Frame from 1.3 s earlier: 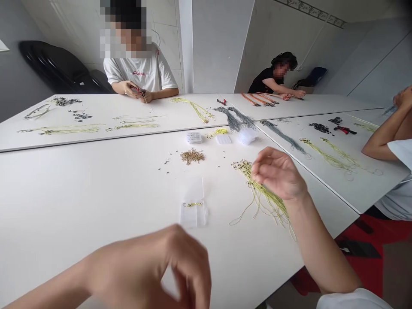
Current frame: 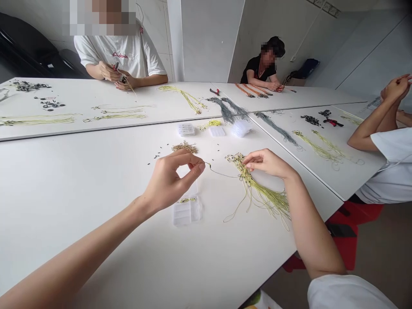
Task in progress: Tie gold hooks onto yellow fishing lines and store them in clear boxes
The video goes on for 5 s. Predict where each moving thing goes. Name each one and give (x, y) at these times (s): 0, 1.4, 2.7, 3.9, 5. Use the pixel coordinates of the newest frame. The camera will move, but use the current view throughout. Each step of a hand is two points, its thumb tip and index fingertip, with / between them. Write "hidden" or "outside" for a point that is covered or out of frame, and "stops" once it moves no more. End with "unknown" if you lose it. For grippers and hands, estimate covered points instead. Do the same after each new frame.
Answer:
yellow fishing line with dark hook: (222, 174) (221, 157) (220, 162) stops
yellow fishing line with dark hook: hidden hidden (249, 141) (225, 179) (222, 192)
left hand: (203, 167)/(203, 172) (216, 146)/(217, 143) (239, 123)/(238, 130) (192, 150)/(189, 159) (179, 162)/(182, 164)
right hand: (247, 168)/(243, 166) (250, 169)/(248, 171) (248, 164)/(246, 164) (225, 186)/(224, 188) (224, 201)/(222, 201)

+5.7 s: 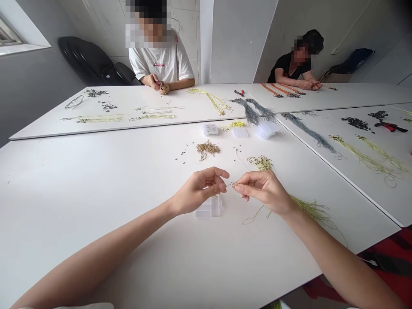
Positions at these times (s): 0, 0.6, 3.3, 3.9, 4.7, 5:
yellow fishing line with dark hook: (234, 184) (234, 190) (226, 206) (226, 202) (223, 196) (223, 199)
small gold hook: (218, 188) (229, 192) (222, 216) (222, 202) (218, 196) (220, 198)
left hand: (225, 186)/(229, 180) (229, 193)/(230, 186) (218, 209)/(224, 203) (223, 204)/(224, 207) (219, 197)/(219, 202) (219, 200)/(224, 202)
right hand: (237, 189)/(238, 194) (233, 195)/(235, 200) (227, 207)/(227, 208) (226, 203)/(227, 206) (226, 199)/(223, 205) (226, 201)/(224, 210)

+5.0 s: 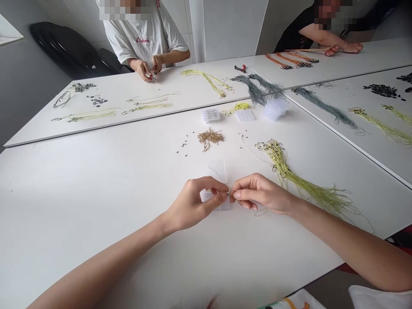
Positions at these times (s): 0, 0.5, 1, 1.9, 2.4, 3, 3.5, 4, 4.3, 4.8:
small gold hook: (228, 193) (227, 195) (221, 188) (228, 195) (228, 197) (229, 200) (229, 199) (225, 193) (226, 195) (227, 197)
left hand: (228, 196)/(233, 197) (226, 194)/(228, 201) (220, 187)/(222, 195) (227, 196)/(232, 203) (228, 196)/(229, 204) (228, 203)/(233, 205) (227, 202)/(233, 206) (224, 194)/(227, 199) (225, 196)/(229, 205) (227, 199)/(231, 206)
right hand: (235, 196)/(233, 205) (236, 198)/(233, 204) (245, 187)/(234, 180) (232, 199)/(238, 206) (234, 202)/(241, 209) (234, 201)/(241, 209) (233, 204)/(241, 210) (237, 203)/(236, 206) (242, 206)/(231, 193) (233, 200)/(238, 205)

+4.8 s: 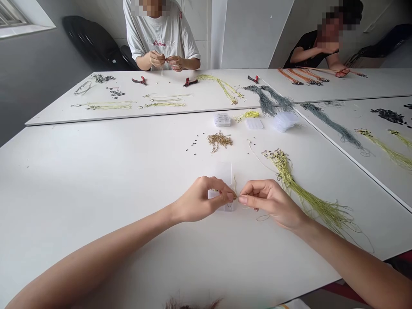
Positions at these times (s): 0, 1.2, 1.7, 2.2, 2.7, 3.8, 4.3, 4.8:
yellow fishing line with dark hook: (238, 197) (238, 193) (242, 198) (238, 192) (240, 195) (238, 192) (240, 191) (246, 203)
small gold hook: (234, 196) (231, 193) (235, 198) (234, 192) (235, 194) (232, 188) (236, 192) (242, 204)
left hand: (234, 197)/(237, 204) (231, 194)/(228, 203) (233, 200)/(232, 210) (234, 192)/(231, 203) (237, 195)/(234, 203) (231, 188)/(228, 199) (234, 189)/(234, 202) (243, 202)/(242, 213)
right hand: (240, 199)/(244, 205) (239, 209)/(244, 217) (249, 198)/(255, 204) (243, 191)/(238, 195) (243, 199)/(244, 204) (244, 201)/(247, 207) (244, 213)/(244, 213) (249, 206)/(247, 207)

